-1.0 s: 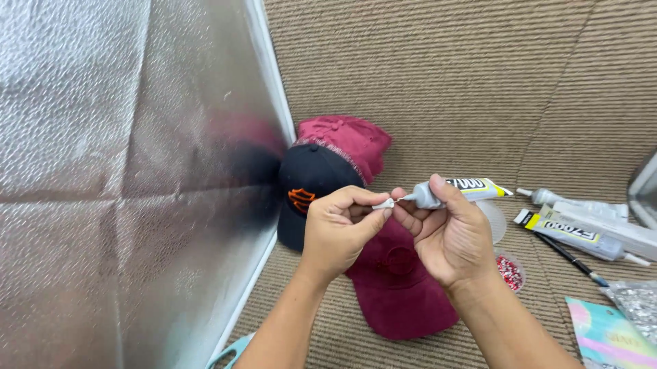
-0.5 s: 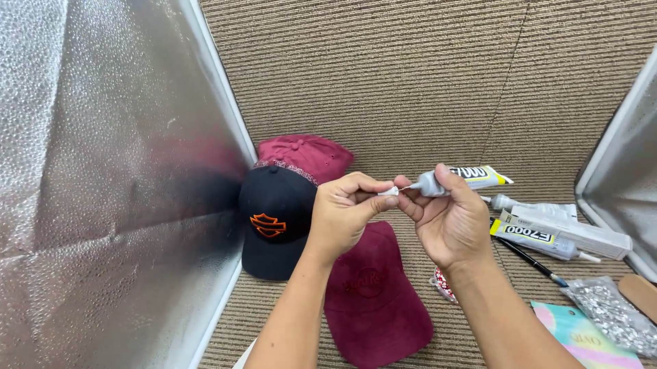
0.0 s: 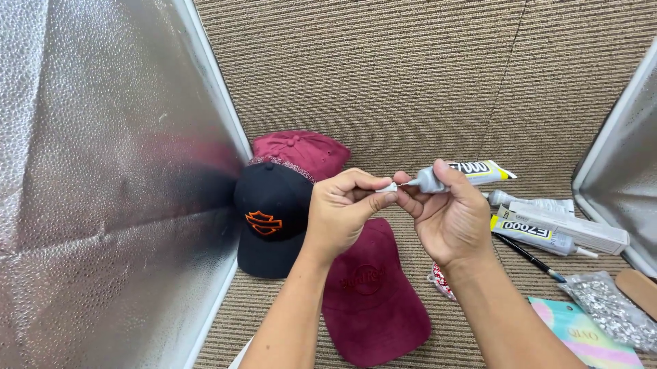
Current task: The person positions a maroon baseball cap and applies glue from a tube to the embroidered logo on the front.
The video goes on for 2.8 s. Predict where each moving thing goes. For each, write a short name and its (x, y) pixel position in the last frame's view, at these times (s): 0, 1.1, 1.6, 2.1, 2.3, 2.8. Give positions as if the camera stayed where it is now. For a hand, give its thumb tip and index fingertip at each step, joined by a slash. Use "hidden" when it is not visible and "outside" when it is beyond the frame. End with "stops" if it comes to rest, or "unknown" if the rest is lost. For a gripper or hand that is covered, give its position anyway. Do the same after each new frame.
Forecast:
E7000 glue tube: (460, 174) (462, 174) (470, 167) (433, 174) (405, 186) (265, 294)
left hand: (396, 197)/(389, 180) (395, 197)/(388, 182) (395, 196)/(389, 184) (419, 219)/(411, 163) (391, 213)/(385, 186) (249, 311)/(248, 294)
right hand: (440, 163)/(428, 173) (440, 164)/(432, 172) (432, 164)/(441, 164) (390, 194)/(412, 199) (407, 192)/(403, 193) (556, 104)/(556, 115)

